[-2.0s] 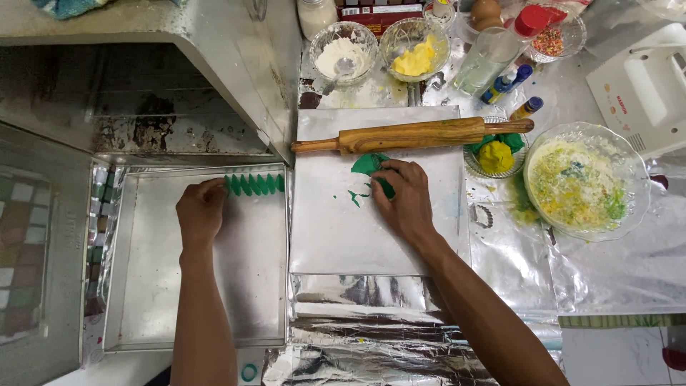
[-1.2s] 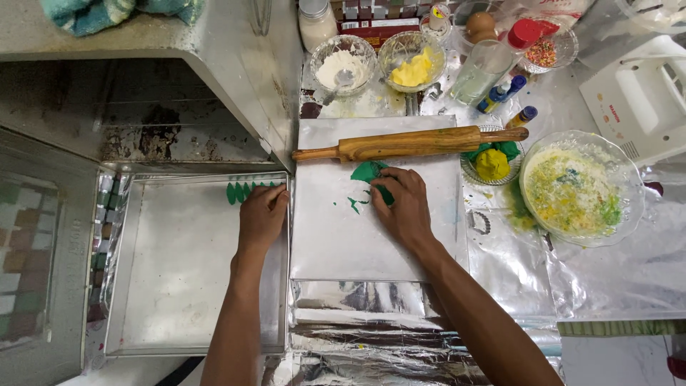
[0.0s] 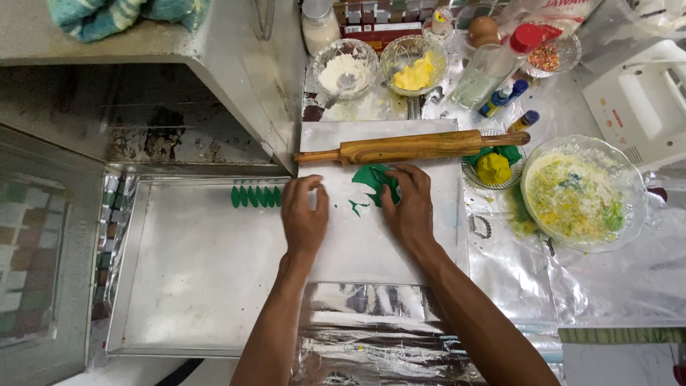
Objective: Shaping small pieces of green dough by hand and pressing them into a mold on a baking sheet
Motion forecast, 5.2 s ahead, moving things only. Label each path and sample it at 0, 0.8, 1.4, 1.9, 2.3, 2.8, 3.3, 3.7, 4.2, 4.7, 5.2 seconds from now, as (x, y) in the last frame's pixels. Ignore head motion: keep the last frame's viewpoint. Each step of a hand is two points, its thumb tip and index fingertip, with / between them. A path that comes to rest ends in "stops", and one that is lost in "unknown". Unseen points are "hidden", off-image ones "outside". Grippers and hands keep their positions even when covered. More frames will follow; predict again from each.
left hand: (322, 188)/(319, 178) (348, 180)/(348, 171) (349, 180)/(349, 173) (349, 180)/(349, 175) (348, 180)/(349, 175) (349, 181)/(350, 175) (368, 195)/(369, 188) (373, 197)/(370, 194) stops
right hand: (385, 190)/(389, 175) (390, 186)/(389, 180) (395, 206)/(393, 196) (387, 210)/(389, 193) stops

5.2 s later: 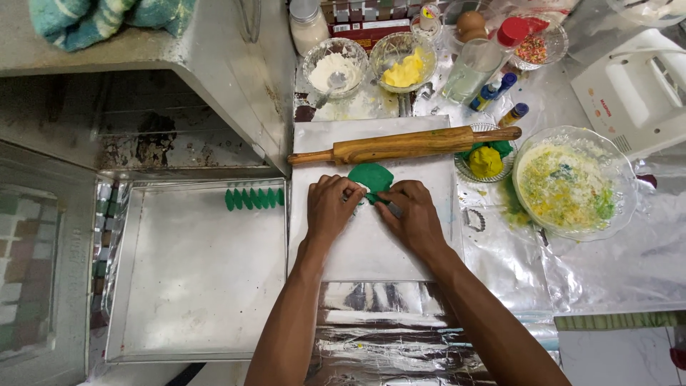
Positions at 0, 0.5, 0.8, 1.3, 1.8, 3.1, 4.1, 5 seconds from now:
small metal leaf-shaped cutter: (392, 209) (394, 208) (396, 207) hidden hidden (397, 191) (398, 196) (397, 198)
left hand: (365, 191)/(358, 195) (365, 192)/(357, 195) (366, 193)/(357, 195) (365, 192)/(358, 193) (366, 191)/(356, 191) (361, 196)/(362, 192) (373, 208)/(372, 201) (367, 207)/(366, 201)
right hand: (379, 208)/(381, 193) (385, 208)/(383, 195) (384, 207)/(383, 197) (384, 208)/(384, 197) (383, 207)/(384, 193) (396, 198)/(400, 188) (390, 206)/(392, 194) (380, 210)/(382, 199)

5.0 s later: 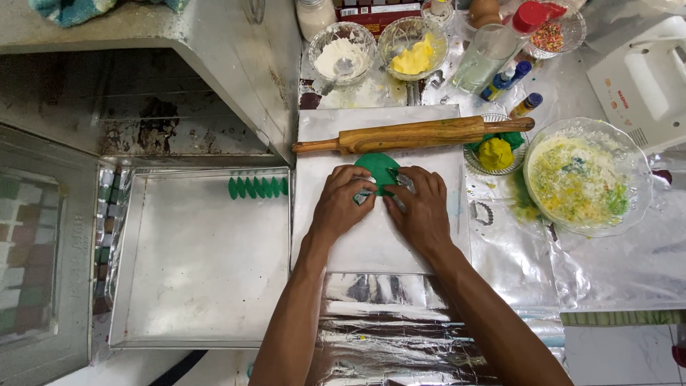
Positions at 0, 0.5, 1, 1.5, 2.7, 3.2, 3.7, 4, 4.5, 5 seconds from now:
small green dough leaf: hidden hidden hidden hidden (383, 185) (386, 187) (385, 190) (386, 190) (369, 179) (353, 169)
left hand: (373, 196)/(372, 190) (377, 201)/(377, 195) (374, 200)/(377, 186) (373, 194)/(379, 182) (376, 195)/(373, 189) (369, 191)/(368, 187) (375, 193)/(374, 189) (369, 190)/(370, 184) (372, 191)/(372, 182) (356, 178)/(352, 161)

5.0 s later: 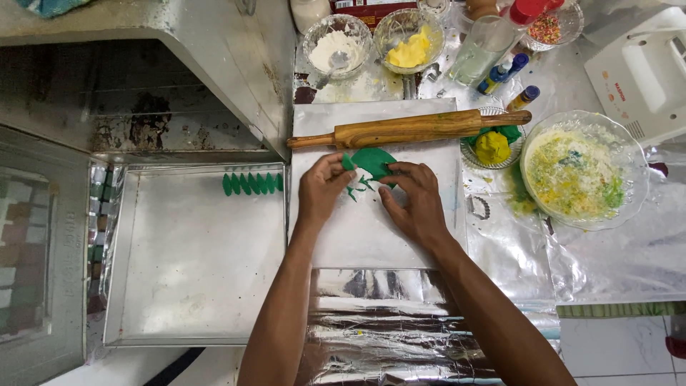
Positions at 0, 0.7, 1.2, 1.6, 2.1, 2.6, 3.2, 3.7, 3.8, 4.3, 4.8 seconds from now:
small green dough leaf: (348, 163) (295, 179) (216, 186) stops
left hand: (351, 172)/(347, 155) (292, 185)/(294, 176) (212, 189)/(213, 182) (212, 190)/(214, 183) (210, 185)/(215, 180) (210, 184)/(215, 181) (209, 189)/(214, 182) (212, 184)/(215, 177) (211, 185)/(213, 174) (219, 195)/(221, 190) (219, 203)/(220, 200)
right hand: (382, 192)/(384, 182) (384, 191)/(385, 181) (383, 190)/(385, 181) (384, 190)/(385, 181) (385, 191)/(386, 182) (385, 191)/(386, 182) (385, 191)/(386, 181) (385, 191)/(386, 182) (385, 191)/(387, 182) (385, 190)/(387, 181) (396, 185)/(397, 174)

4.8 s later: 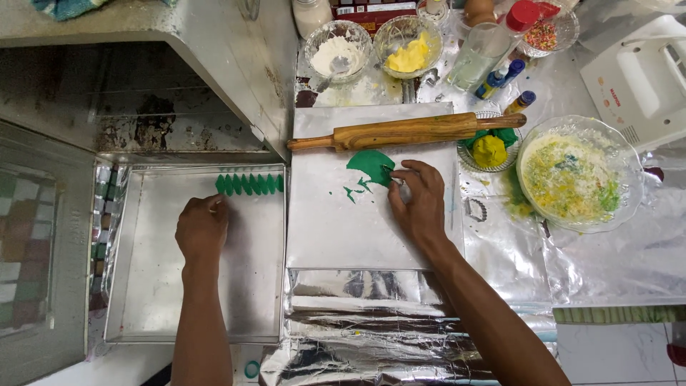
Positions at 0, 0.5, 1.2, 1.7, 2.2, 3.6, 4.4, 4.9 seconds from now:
left hand: (220, 203)/(221, 200) (280, 190)/(284, 184) (369, 189)/(370, 169) (368, 188)/(367, 168) (367, 189)/(368, 167) (364, 187)/(371, 170) (372, 196)/(379, 172) (371, 199)/(380, 171)

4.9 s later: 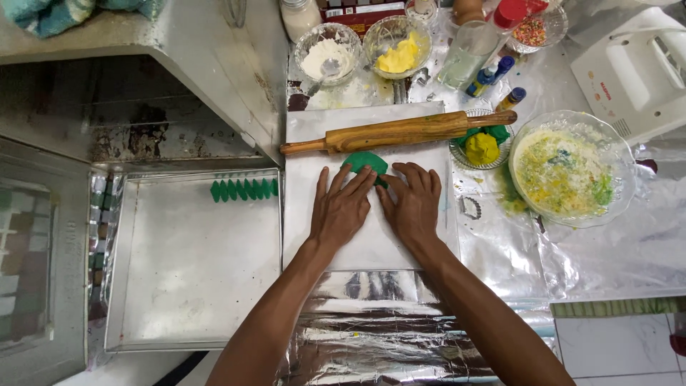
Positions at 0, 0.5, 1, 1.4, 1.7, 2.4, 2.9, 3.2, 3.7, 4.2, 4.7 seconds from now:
left hand: (364, 201)/(372, 173) (367, 193)/(349, 156) (361, 190)/(356, 180) (363, 185)/(359, 184) (359, 185)/(355, 182) (369, 192)/(369, 183) (368, 197)/(368, 198) (358, 196)/(368, 189) (359, 188)/(360, 183) (362, 193)/(368, 179) (360, 196)/(370, 178)
right hand: (380, 189)/(384, 177) (378, 191)/(383, 180) (389, 182)/(398, 174) (388, 183)/(396, 175) (389, 182)/(397, 174) (391, 182)/(399, 170) (393, 192)/(384, 182) (388, 196)/(380, 190) (381, 192)/(383, 184) (377, 191)/(383, 178) (381, 184)/(385, 175)

